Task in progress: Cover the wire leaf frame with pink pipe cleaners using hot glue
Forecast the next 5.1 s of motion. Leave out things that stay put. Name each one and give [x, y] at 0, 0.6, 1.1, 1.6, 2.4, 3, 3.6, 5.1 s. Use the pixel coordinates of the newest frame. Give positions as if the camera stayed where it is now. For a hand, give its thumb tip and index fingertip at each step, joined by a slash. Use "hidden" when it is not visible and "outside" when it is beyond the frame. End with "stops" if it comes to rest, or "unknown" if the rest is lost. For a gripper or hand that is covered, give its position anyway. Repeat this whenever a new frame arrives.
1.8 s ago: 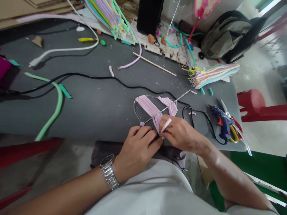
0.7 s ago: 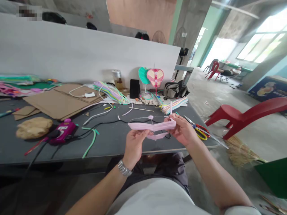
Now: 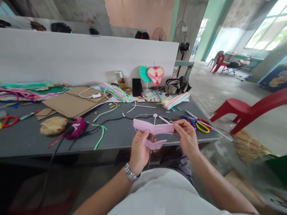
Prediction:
wire leaf frame with pink pipe cleaner bands: [154, 130] [153, 136] [152, 137] [151, 136] [151, 136] [150, 136] stops
short pink pipe cleaner piece: [164, 121] [162, 124] [159, 123] stops
left hand: [150, 130]/[149, 130] [154, 134]/[152, 138] [154, 135]/[152, 135] [149, 135]/[149, 134] [134, 134]/[137, 134] [108, 131]/[106, 134] [110, 134]/[113, 142] [146, 132]/[149, 132]
right hand: [174, 124]/[173, 125] [158, 136]/[156, 133] [156, 136]/[155, 137] [156, 136]/[155, 135] [156, 134]/[155, 134] [156, 134]/[154, 133] [156, 134]/[153, 132] [176, 123]/[180, 124]

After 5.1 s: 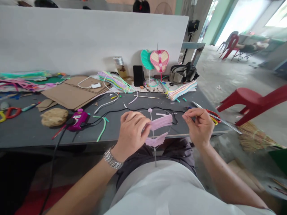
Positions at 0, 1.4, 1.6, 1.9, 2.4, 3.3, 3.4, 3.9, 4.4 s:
wire leaf frame with pink pipe cleaner bands: [153, 127] [157, 128] [156, 129] [155, 130] [154, 129] [154, 127] [153, 127] [166, 122] [164, 124]
short pink pipe cleaner piece: [163, 115] [169, 116] [166, 121] [163, 121] [162, 119] [160, 117] [160, 116] [178, 119] [176, 120]
left hand: [149, 125]/[153, 125] [152, 127]/[155, 127] [151, 128]/[154, 128] [155, 131]/[155, 128] [153, 131]/[153, 127] [152, 129]/[152, 126] [151, 129]/[151, 125] [163, 127]/[168, 121] [160, 126]/[165, 122]
right hand: [184, 115]/[189, 117] [175, 119]/[179, 121] [174, 121]/[177, 123] [174, 122]/[176, 123] [174, 118]/[176, 120] [171, 125]/[174, 129] [171, 125]/[173, 128] [169, 125]/[170, 129] [163, 130]/[167, 130]

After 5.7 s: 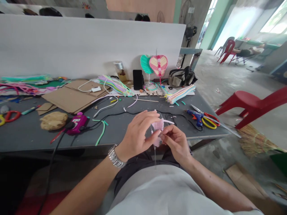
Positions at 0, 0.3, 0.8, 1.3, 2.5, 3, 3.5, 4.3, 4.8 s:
wire leaf frame with pink pipe cleaner bands: [157, 128] [164, 123] [171, 126] [158, 130] [154, 143] [153, 144] [155, 148] stops
short pink pipe cleaner piece: [169, 122] [168, 121] [166, 119] [165, 117] [162, 132] [158, 130] [164, 135] stops
left hand: [156, 130]/[161, 123] [127, 129]/[128, 132] [156, 130]/[157, 129] [149, 131]/[149, 133] [145, 137]/[145, 144] [147, 141]/[148, 144] [160, 148]/[159, 145] [158, 150]/[158, 150] [162, 151]/[159, 141]
right hand: [160, 134]/[164, 135] [169, 133]/[172, 133] [185, 138]/[188, 137] [184, 135]/[186, 132] [170, 149]/[169, 149] [164, 143]/[163, 144] [166, 148]/[167, 149] [165, 151]/[170, 139] [167, 150]/[172, 138]

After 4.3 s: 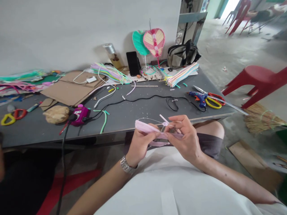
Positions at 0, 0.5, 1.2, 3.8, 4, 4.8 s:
wire leaf frame with pink pipe cleaner bands: [157, 134] [159, 133] [161, 129] [145, 112] stops
short pink pipe cleaner piece: [166, 121] [168, 119] [170, 113] [137, 108] stops
left hand: [159, 133]/[159, 133] [163, 133]/[160, 125] [160, 129]/[163, 125] unknown
right hand: [166, 133]/[170, 121] [168, 131]/[173, 120] [170, 128]/[171, 117] [217, 105]/[215, 106] [218, 100]/[217, 102] unknown

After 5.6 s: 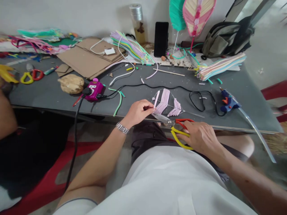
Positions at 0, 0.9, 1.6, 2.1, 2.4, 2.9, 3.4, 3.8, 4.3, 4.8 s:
wire leaf frame with pink pipe cleaner bands: [165, 103] [165, 103] [165, 103] [165, 103] [165, 103] [165, 103] [173, 89] [182, 95] [176, 97] [181, 97]
scissors with red and yellow handles: [174, 125] [173, 127] [261, 94] [257, 101] stops
short pink pipe cleaner piece: [157, 100] [155, 100] [152, 96] [180, 121] [192, 129] [202, 110] [199, 124] [193, 140] [188, 139] [188, 138]
left hand: [154, 110]/[153, 111] [154, 110]/[153, 112] [153, 111]/[152, 109] [173, 132]/[170, 132] [179, 137]/[176, 142] [171, 131]/[167, 139] [178, 128]/[177, 131] [194, 123]/[189, 127] [188, 124]/[183, 126] [181, 122]/[180, 123]
right hand: [177, 134]/[187, 131] [176, 135]/[184, 132] [255, 97]/[263, 101] [205, 119]/[205, 119] [184, 129]/[182, 133] [198, 111]/[199, 119] [192, 116]/[193, 121] [187, 132]/[187, 134] [181, 132]/[180, 132] [182, 131]/[182, 133]

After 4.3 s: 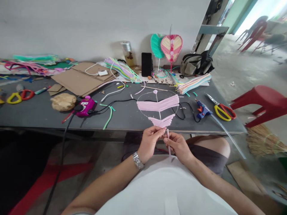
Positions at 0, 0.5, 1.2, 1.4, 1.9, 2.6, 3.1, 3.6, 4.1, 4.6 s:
left hand: [167, 130]/[165, 132] [163, 129]/[163, 131] [161, 131]/[161, 129] [164, 129]/[163, 130] [164, 128]/[162, 132] [165, 131]/[161, 131] [163, 130]/[162, 131] [163, 130]/[161, 132] [165, 132]/[163, 133] [162, 129]/[161, 132]

